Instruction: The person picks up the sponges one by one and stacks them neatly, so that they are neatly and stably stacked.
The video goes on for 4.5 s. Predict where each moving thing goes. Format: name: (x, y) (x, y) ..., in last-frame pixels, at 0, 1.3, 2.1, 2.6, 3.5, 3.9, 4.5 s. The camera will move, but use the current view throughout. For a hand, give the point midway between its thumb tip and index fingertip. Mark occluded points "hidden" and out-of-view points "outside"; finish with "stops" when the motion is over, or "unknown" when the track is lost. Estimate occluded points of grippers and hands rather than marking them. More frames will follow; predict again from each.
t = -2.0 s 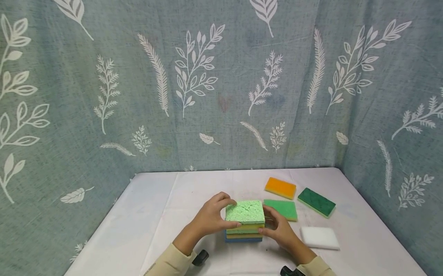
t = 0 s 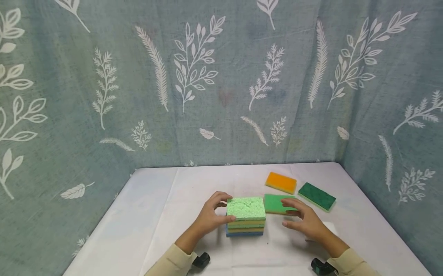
bright green and yellow sponge: (280, 204) (281, 204) (282, 201) (280, 188) (263, 193) (256, 197) (249, 202)
right hand: (272, 210) (281, 205) (282, 203) (279, 192) (264, 196) (257, 199) (251, 203)

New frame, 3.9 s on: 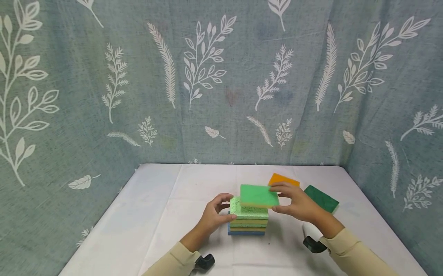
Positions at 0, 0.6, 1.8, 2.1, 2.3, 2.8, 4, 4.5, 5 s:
bright green and yellow sponge: (260, 196) (252, 201) (250, 204) stops
right hand: (261, 198) (255, 202) (251, 205) (251, 206) (252, 205) (252, 204) (298, 195) (306, 195) (311, 200)

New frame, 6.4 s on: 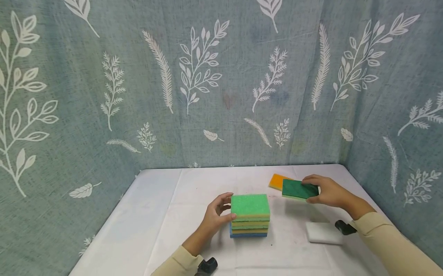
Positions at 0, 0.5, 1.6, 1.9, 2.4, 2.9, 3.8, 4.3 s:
dark green sponge: (300, 191) (290, 188) (283, 178) (279, 182) (271, 188) (263, 192) (252, 198) (252, 200)
right hand: (294, 191) (283, 188) (278, 180) (273, 186) (265, 192) (257, 196) (247, 202) (247, 203)

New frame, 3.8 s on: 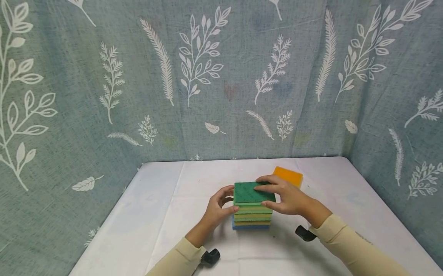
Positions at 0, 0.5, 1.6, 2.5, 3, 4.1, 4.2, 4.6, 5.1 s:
dark green sponge: (255, 192) (255, 195) (258, 195) (263, 198) stops
right hand: (249, 196) (249, 197) (249, 197) (270, 183) (275, 179) (277, 176) (277, 177) (277, 177) (276, 172)

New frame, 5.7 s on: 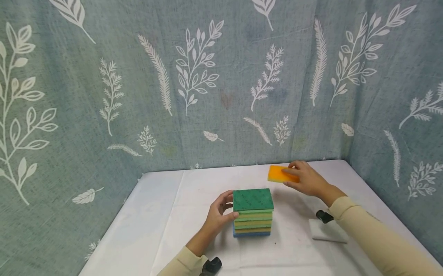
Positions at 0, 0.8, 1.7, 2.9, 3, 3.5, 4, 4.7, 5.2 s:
orange sponge: (284, 174) (277, 173) (267, 183) (252, 194) stops
right hand: (274, 177) (267, 177) (257, 186) (243, 198) (243, 198) (245, 198) (250, 197) stops

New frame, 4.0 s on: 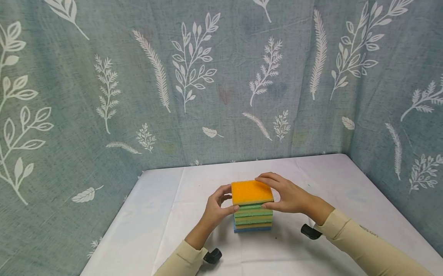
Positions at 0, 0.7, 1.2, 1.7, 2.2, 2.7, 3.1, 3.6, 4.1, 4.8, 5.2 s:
white sponge: (324, 227) (324, 227) (324, 227) (324, 227) (324, 227) (324, 227) (324, 227) (324, 227) (326, 225) (318, 200) (310, 188)
right hand: (250, 193) (250, 193) (252, 192) (265, 194) (279, 200) (295, 207) (306, 214) (316, 226) (319, 228) (314, 205) (305, 193)

